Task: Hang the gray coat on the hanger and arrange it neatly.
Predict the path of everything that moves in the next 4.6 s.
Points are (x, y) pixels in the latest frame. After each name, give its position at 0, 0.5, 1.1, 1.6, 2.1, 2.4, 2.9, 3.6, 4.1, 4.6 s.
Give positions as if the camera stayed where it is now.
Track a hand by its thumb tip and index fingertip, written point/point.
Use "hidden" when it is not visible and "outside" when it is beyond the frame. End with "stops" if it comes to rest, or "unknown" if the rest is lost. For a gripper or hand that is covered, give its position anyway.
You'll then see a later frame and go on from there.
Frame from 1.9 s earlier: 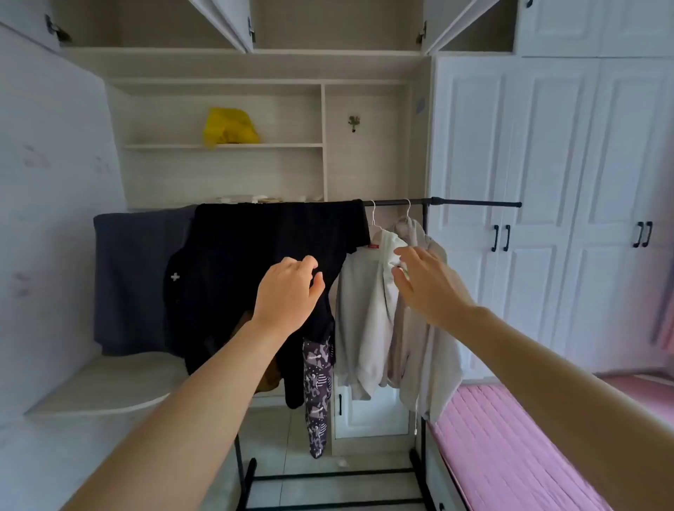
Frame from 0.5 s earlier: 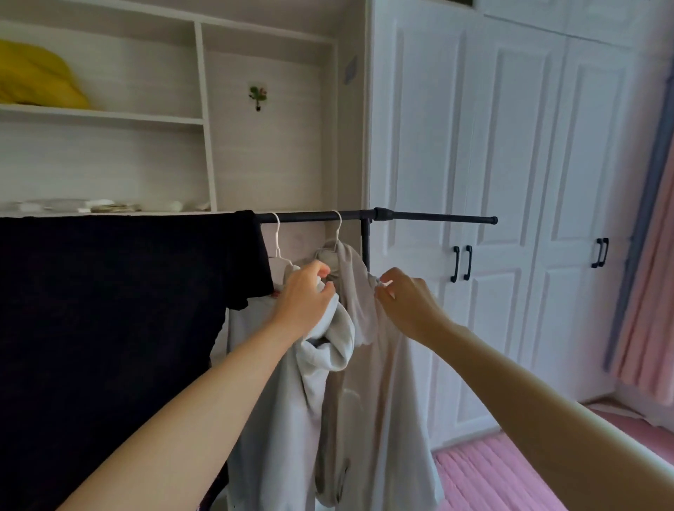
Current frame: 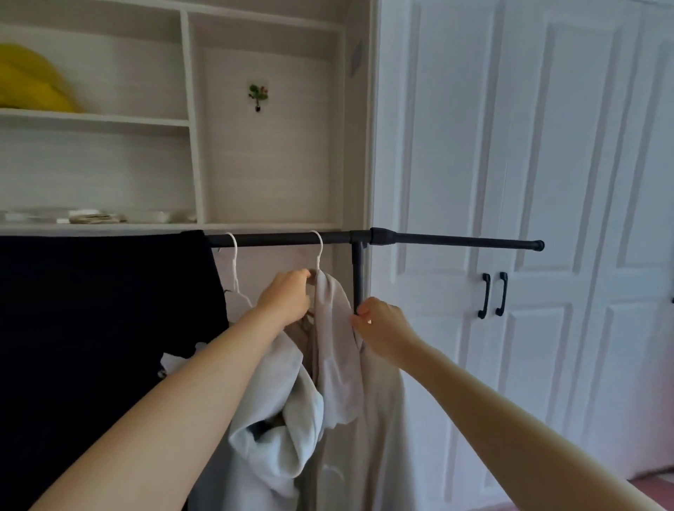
gray hooded coat on hanger: (363, 416) (361, 416) (380, 414) (442, 449) (466, 491) (485, 503) (476, 496) (492, 506) (512, 489) (523, 474)
left hand: (302, 294)/(313, 276) (311, 283)/(311, 284) (363, 258)/(354, 268) (428, 276)/(415, 285) (445, 303)/(437, 308) (476, 326)/(468, 324) (460, 306)/(452, 315) (489, 308)/(480, 314) (468, 314)/(463, 311) (490, 304)/(466, 303)
right hand: (355, 313)/(358, 321) (368, 310)/(363, 322) (436, 279)/(430, 298) (496, 336)/(524, 322) (577, 300)/(610, 276) (574, 242)/(579, 223) (535, 324)/(560, 356) (543, 335)/(552, 352) (604, 325)/(647, 340) (596, 343)/(631, 365)

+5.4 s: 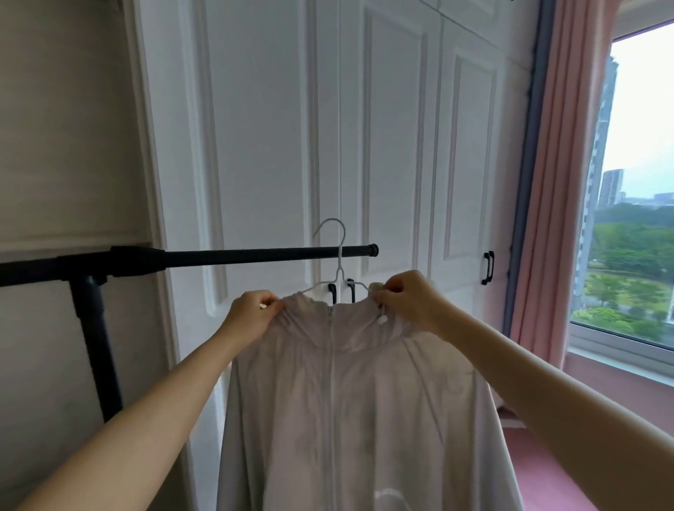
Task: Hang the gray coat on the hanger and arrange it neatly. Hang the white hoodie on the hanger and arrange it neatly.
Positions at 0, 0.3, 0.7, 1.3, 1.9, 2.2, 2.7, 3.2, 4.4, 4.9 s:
gray hooded coat on hanger: (353, 432) (351, 442) (338, 453) (323, 469) (311, 332) stops
left hand: (285, 298)/(285, 308) (281, 318)/(284, 325) (272, 319)/(276, 324) (244, 335)/(249, 320) outside outside outside outside (77, 456)/(89, 472) (147, 437)/(166, 439)
right hand: (374, 288)/(384, 309) (368, 308)/(379, 326) (362, 320)/(368, 332) (358, 323)/(353, 312) (111, 465)/(115, 475) outside outside outside unknown

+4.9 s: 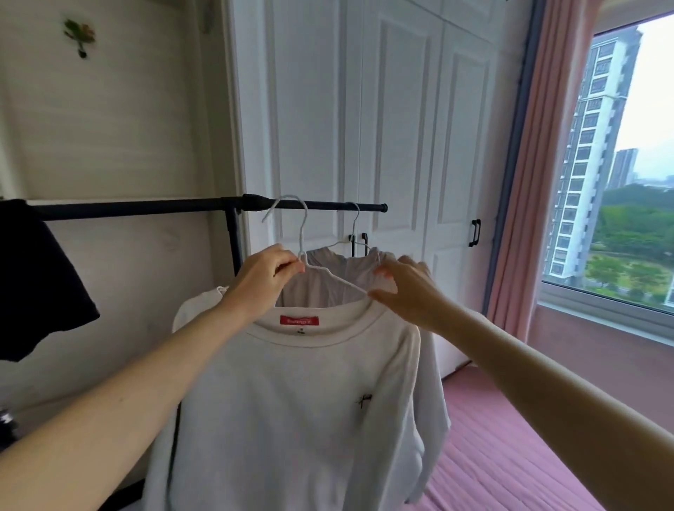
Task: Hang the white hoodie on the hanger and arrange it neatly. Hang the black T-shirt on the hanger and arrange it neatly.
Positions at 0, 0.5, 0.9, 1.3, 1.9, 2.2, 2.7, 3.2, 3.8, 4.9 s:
white sweatshirt on hanger: (295, 421) (299, 428) (347, 417) (383, 414) (359, 350) (344, 343) (333, 350) (333, 355) (316, 348) (316, 348)
black T-shirt on blue hanger: (37, 284) (37, 284) (37, 284) (37, 284) (37, 284) (37, 284) (37, 284) (37, 284) (37, 284) outside
left hand: (302, 261)/(305, 266) (291, 255)/(290, 262) (290, 272)/(289, 274) (324, 276)/(324, 288) (309, 237)/(312, 238) (298, 242)/(300, 239) (285, 254)/(289, 255) (285, 258)/(287, 251) (254, 288)/(257, 274) outside
right hand: (367, 292)/(372, 273) (370, 290)/(380, 307) (437, 276)/(435, 293) (465, 280)/(467, 294) (414, 248)/(419, 261) (387, 249)/(392, 262) (374, 257)/(379, 266) (381, 265)/(379, 258) (335, 291)/(333, 285) outside

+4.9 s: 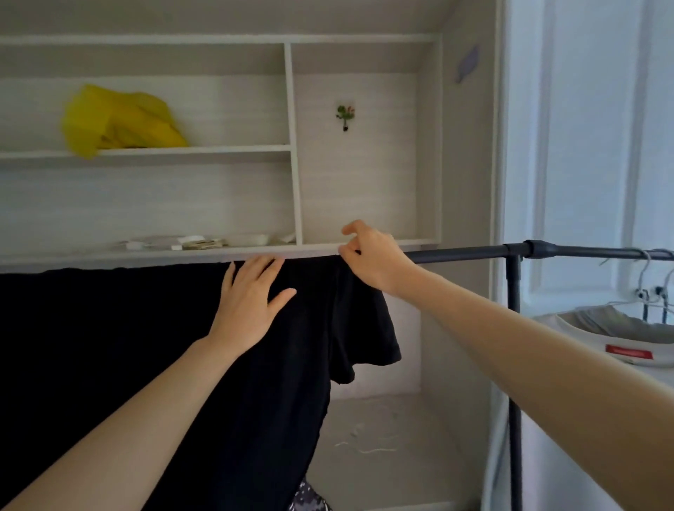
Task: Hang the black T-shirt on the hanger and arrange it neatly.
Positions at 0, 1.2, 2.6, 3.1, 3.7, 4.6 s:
black T-shirt on blue hanger: (211, 379) (226, 351) (293, 353) (378, 399) (672, 496) (672, 438)
left hand: (289, 288)/(277, 258) (276, 236)/(252, 200) (252, 192)/(252, 194) (371, 227)/(370, 225) (581, 311)/(571, 305) (604, 317)/(605, 317)
right hand: (343, 245)/(344, 232) (333, 202)/(323, 193) (421, 239)/(402, 237) (518, 275)/(493, 277) outside outside

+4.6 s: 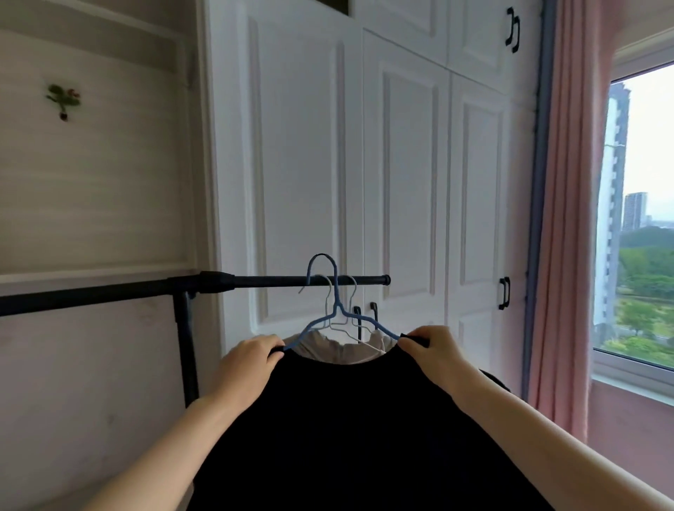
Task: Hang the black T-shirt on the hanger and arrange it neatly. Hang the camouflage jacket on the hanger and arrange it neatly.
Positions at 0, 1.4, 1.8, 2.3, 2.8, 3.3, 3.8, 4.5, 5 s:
black T-shirt on blue hanger: (342, 458) (313, 486) stops
left hand: (282, 350)/(286, 349) (239, 419)/(248, 398) outside unknown
right hand: (397, 341)/(398, 351) (338, 402)/(337, 425) outside outside outside outside outside outside (94, 293)/(55, 272)

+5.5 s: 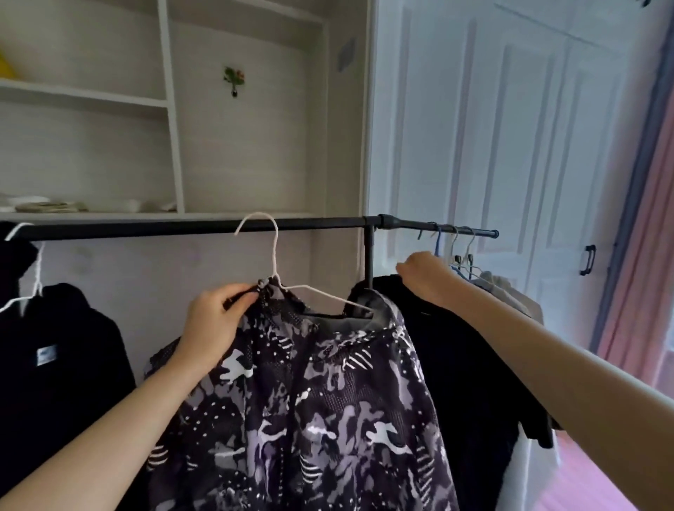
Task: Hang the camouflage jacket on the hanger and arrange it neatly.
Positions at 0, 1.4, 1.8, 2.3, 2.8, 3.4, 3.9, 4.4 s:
camouflage jacket on hanger: (305, 427) (338, 437) (370, 440) (465, 440) (518, 405) (459, 345) (438, 349) (447, 371)
left hand: (257, 293)/(258, 282) (298, 300)/(295, 300) (307, 313)/(303, 312) (381, 333)/(379, 333) (451, 325)/(448, 288) (421, 260)/(416, 240) (405, 272)/(406, 261) (404, 290)/(403, 267)
right hand: (411, 269)/(410, 270) (382, 300)/(388, 300) (434, 340)/(449, 326) (526, 335)/(525, 335) (563, 304)/(557, 303) (472, 261)/(472, 266) (443, 276)/(440, 279) (470, 273)/(470, 267)

